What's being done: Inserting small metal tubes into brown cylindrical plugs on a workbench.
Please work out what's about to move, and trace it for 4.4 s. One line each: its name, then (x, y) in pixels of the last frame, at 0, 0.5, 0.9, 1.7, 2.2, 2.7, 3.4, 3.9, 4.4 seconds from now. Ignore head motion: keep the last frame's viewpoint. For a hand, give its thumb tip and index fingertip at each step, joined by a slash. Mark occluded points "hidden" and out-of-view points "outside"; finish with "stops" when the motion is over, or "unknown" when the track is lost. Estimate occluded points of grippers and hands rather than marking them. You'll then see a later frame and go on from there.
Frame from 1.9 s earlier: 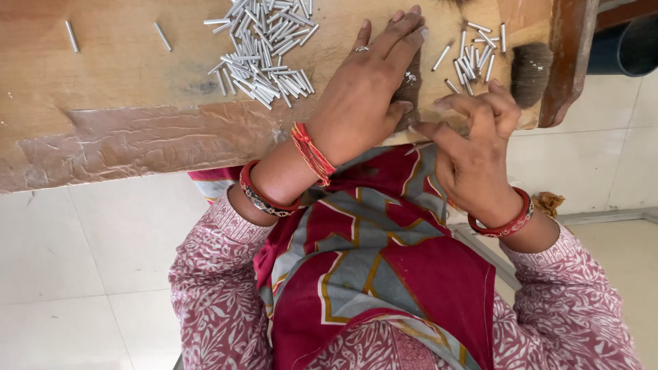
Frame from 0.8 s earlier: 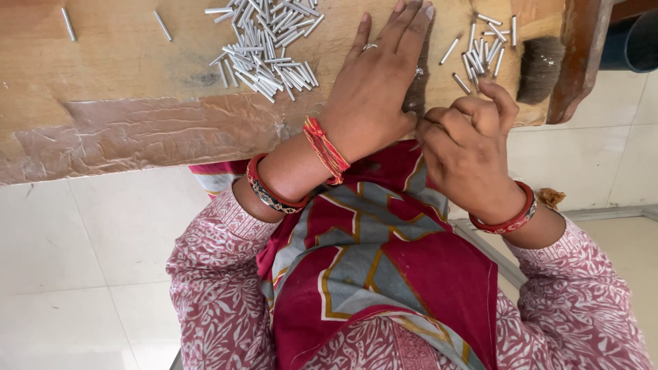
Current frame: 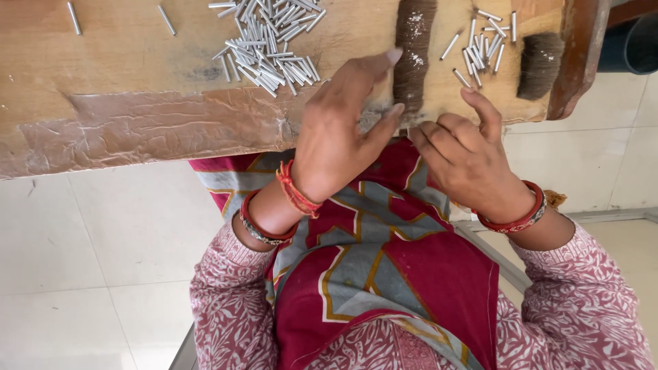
small silver metal tube: hidden hidden hidden hidden (424, 158) (424, 165) (425, 153) (431, 158) (446, 100)
small tuft of brown bristles: (404, 132) (406, 152) (412, 154) (418, 147) (431, 165) (428, 169) hidden hidden hidden
left hand: (396, 111)/(394, 50) (401, 156)/(399, 149) (403, 164)/(407, 160) (312, 41)/(322, 21) (408, 147)/(411, 135) (407, 154)/(408, 145) (404, 147)/(400, 134) (411, 155)/(404, 142) (385, 124)/(386, 84)
right hand: (428, 146)/(416, 132) (423, 166)/(420, 151) (429, 166)/(424, 150) (439, 152)/(430, 142) (445, 163)/(445, 156) (430, 167)/(434, 157) (435, 156)/(432, 139) (437, 162)/(435, 145) (454, 118)/(459, 100)

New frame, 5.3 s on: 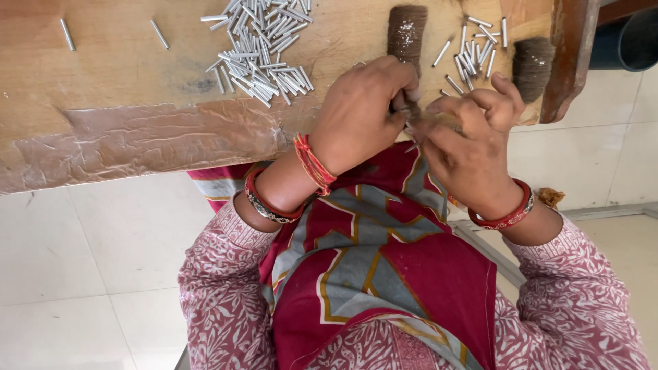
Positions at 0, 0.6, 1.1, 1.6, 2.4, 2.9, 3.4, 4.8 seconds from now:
small tuft of brown bristles: hidden (404, 135) (400, 133) (403, 151) (408, 149) (410, 150) (424, 168) hidden
left hand: (401, 111)/(407, 92) (401, 106)/(403, 80) (378, 116)/(364, 106) (395, 156)/(395, 148) (354, 116)/(357, 112) (288, 45)/(282, 28) (402, 151)/(401, 142) (395, 151)/(391, 139)
right hand: (423, 133)/(418, 131) (415, 142)/(417, 137) (420, 144)/(409, 132) (416, 166)/(414, 151) (436, 156)/(420, 146) (433, 154)/(422, 145) (435, 169)/(437, 161) (416, 167)/(427, 133)

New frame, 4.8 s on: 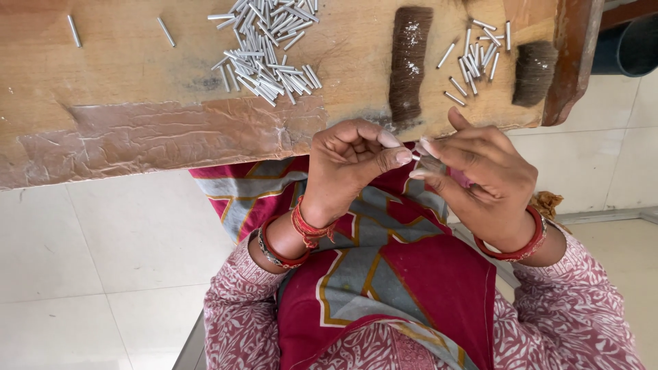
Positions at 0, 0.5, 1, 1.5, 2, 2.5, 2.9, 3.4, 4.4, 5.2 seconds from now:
small tuft of brown bristles: hidden hidden hidden hidden hidden hidden hidden hidden (402, 143) (412, 164)
left hand: (397, 155)/(392, 143) (401, 158)/(396, 150) (402, 161)/(401, 157) (400, 160)/(399, 155) (400, 162)/(399, 162) (400, 108)/(404, 99) (404, 117)/(403, 101) (403, 119)/(404, 95) (389, 147)/(381, 136) (404, 171)/(408, 170)
right hand: (418, 171)/(429, 138) (434, 167)/(425, 151) (431, 170)/(424, 154) (433, 170)/(423, 156) (423, 169)/(416, 160) (448, 141)/(421, 134) (438, 143)/(420, 136) (423, 140)/(419, 139) (410, 157)/(410, 144) (424, 172)/(420, 159)

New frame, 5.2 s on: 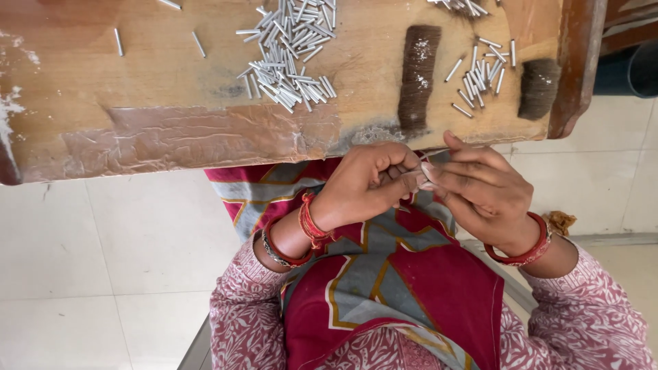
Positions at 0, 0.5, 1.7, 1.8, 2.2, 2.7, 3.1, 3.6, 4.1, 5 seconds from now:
small silver metal tube: hidden hidden (432, 183) (430, 183) (431, 165) (429, 168) (430, 173) (431, 178) (432, 146) (460, 97)
small tuft of brown bristles: (423, 175) (425, 163) (435, 188) (433, 187) hidden hidden hidden hidden hidden hidden
left hand: (415, 182)/(418, 180) (312, 60)/(305, 60) (417, 176)/(414, 167) (414, 175)/(413, 167) (411, 161)/(407, 152) (411, 169)/(407, 158) (412, 172)/(409, 164) (415, 175)/(409, 170) (415, 149)/(412, 142) (415, 130)/(416, 112)
right hand: (434, 183)/(431, 170) (441, 170)/(436, 159) (436, 188)/(443, 179) (433, 188)/(438, 176) (441, 170)/(439, 157) (434, 184)/(440, 155) (442, 182)/(439, 166) (434, 181)/(434, 168) (448, 155)/(442, 149) (431, 156)/(426, 146)

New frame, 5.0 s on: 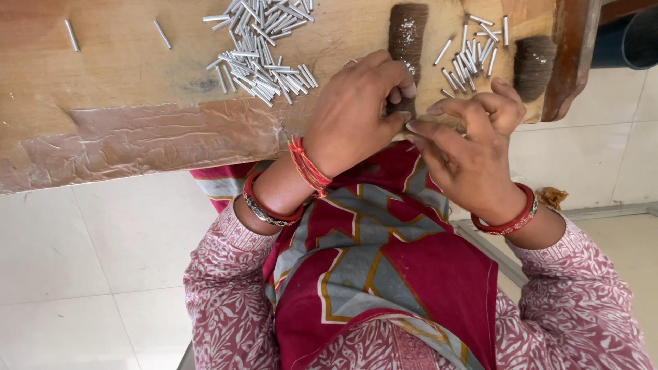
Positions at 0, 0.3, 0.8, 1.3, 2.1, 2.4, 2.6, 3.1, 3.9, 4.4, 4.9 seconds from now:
small silver metal tube: hidden hidden hidden hidden hidden hidden hidden hidden (354, 68) (355, 105) (415, 164)
small tuft of brown bristles: hidden hidden (404, 132) (403, 138) (410, 158) (410, 159) (411, 149) (412, 147) (407, 145) (411, 150) (422, 168)
left hand: (402, 113)/(402, 94) (404, 113)/(403, 93) (404, 104)/(396, 87) (382, 135)/(372, 126) (407, 163)/(402, 162) (401, 165)/(404, 165) (346, 93)/(348, 93) (286, 23)/(287, 14) (347, 82)/(357, 61) (359, 109)/(360, 104) (399, 155)/(398, 148)
right hand: (420, 140)/(414, 130) (421, 135)/(419, 133) (416, 141)/(415, 131) (414, 151)/(412, 138) (422, 169)/(418, 150) (433, 166)/(421, 155) (434, 154)/(423, 147) (437, 156)/(426, 148) (432, 151)/(420, 142) (434, 155)/(424, 146) (427, 170)/(431, 160)

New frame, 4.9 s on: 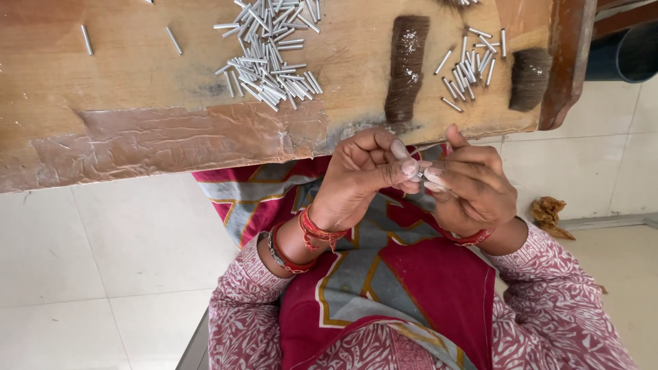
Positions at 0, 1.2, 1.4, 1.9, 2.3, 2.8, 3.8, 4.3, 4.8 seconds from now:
small silver metal tube: (417, 173) (417, 168) (417, 165) (419, 169) (419, 174) (412, 168) (429, 140) hidden hidden
left hand: (402, 164)/(401, 157) (400, 162)/(395, 151) (399, 163)/(395, 154) (400, 165)/(397, 156) (402, 170)/(398, 161) (397, 162)/(395, 156) (394, 150)/(397, 138) (403, 125)/(387, 61) (399, 142)/(382, 77)
right hand: (429, 179)/(433, 169) (427, 171)/(421, 155) (417, 178)/(428, 140) (428, 176)/(426, 157) (430, 176)/(422, 159) (415, 176)/(420, 149) (442, 153)/(445, 143) (419, 133)/(419, 11) (422, 146)/(478, 35)

